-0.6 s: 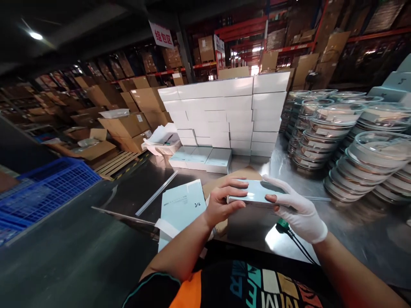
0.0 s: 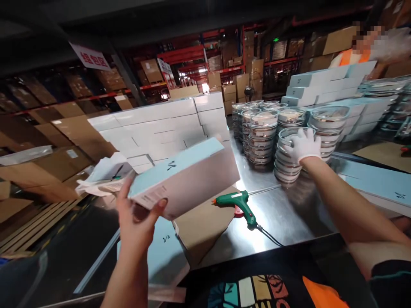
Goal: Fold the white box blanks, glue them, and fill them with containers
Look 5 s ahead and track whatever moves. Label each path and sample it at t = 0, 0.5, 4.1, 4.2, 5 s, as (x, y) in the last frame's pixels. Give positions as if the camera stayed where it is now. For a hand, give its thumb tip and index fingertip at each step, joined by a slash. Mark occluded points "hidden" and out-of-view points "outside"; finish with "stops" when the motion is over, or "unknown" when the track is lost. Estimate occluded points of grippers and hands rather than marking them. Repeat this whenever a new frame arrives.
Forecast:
green hot glue gun: (238, 203) (238, 203) (243, 197) (241, 197) (229, 195)
white folding box: (186, 178) (216, 189) (198, 217) stops
round clear lidded container: (293, 139) (269, 146) hidden hidden hidden
left hand: (169, 199)/(137, 178) (203, 215)/(187, 198) (194, 206)/(192, 200) (194, 206)/(192, 200) (201, 227)/(201, 206)
right hand: (282, 146)/(286, 139) (285, 130)/(283, 132) (240, 189)/(238, 204) unknown

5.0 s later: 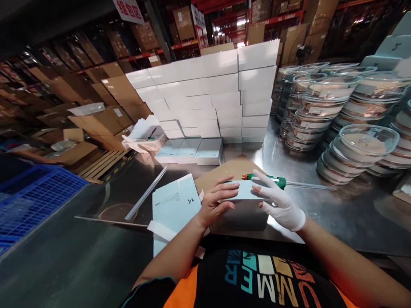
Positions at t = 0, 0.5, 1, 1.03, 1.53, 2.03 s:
green hot glue gun: (273, 181) (273, 181) (273, 181) (273, 181) (266, 185) (282, 197)
white folding box: (244, 201) (268, 166) (227, 149) (226, 149) (232, 152) (232, 152)
brown cardboard sheet: (223, 178) (227, 187) (227, 191) (228, 191) (231, 188) (254, 207)
left hand: (231, 206)/(234, 186) (234, 218)/(237, 195) (243, 227)/(246, 203) (245, 227)/(246, 202) (241, 210)/(243, 212) (255, 237)/(251, 237)
right hand: (255, 204)/(250, 185) (275, 173)/(278, 168) (236, 145)/(239, 148) (235, 146)/(238, 149) (278, 204)/(278, 190) (297, 211)/(291, 198)

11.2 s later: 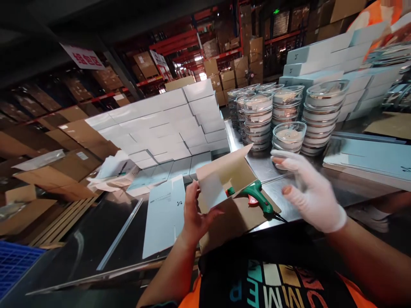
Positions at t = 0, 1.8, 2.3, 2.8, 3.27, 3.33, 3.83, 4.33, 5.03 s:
green hot glue gun: (254, 192) (253, 192) (261, 167) (259, 197) stops
white folding box: (223, 181) (220, 189) (224, 203) (230, 205) (226, 200) (227, 202) (232, 211) (206, 174) (255, 141)
left hand: (223, 212)/(196, 184) (222, 193)/(211, 182) (208, 191)/(201, 181) (211, 195)/(208, 183) (217, 205)/(213, 190) (218, 208)/(221, 196) (226, 206)/(230, 185) (190, 191)/(168, 177) (246, 170)/(251, 168)
right hand: (276, 188)/(268, 165) (242, 193)/(250, 196) (253, 174)/(253, 181) (243, 172)/(237, 163) (241, 200)/(234, 190) (241, 200)/(232, 195) (242, 178)/(238, 151) (293, 134)/(290, 134) (279, 137)/(277, 139)

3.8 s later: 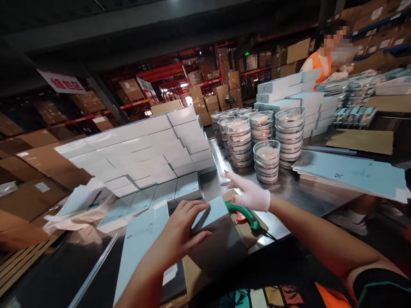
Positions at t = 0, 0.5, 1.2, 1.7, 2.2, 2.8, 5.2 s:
white folding box: (216, 235) (190, 196) (235, 159) (238, 156) (228, 211) (208, 228) (205, 218)
round clear lidded container: (266, 151) (269, 149) (263, 148) (265, 145) (212, 201) hidden hidden
left hand: (210, 230)/(212, 207) (171, 218)/(148, 204) (229, 188)/(234, 185) (235, 184)/(238, 175) (217, 241)/(201, 217) (197, 240)/(195, 227) (195, 228)/(192, 217)
right hand: (225, 197)/(220, 170) (269, 151)/(266, 150) (256, 154)/(255, 155) (272, 142)/(271, 142) (228, 187)/(230, 182) (214, 213)/(211, 209) (207, 201)/(207, 192)

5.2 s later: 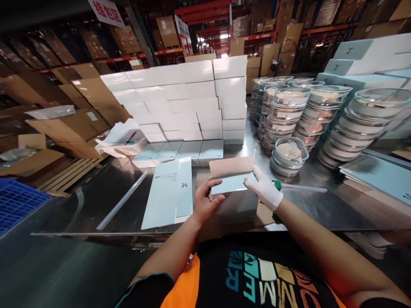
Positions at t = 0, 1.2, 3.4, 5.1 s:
green hot glue gun: (277, 185) (277, 185) hidden (281, 197)
white folding box: (233, 190) (244, 148) hidden hidden
white folding box: (169, 192) (169, 192) (242, 181) (244, 186)
left hand: (223, 195)/(219, 183) (225, 243)/(223, 213) unknown
right hand: (242, 175)/(240, 165) (252, 149)/(255, 147) (265, 194)/(251, 176) (265, 199)/(270, 200)

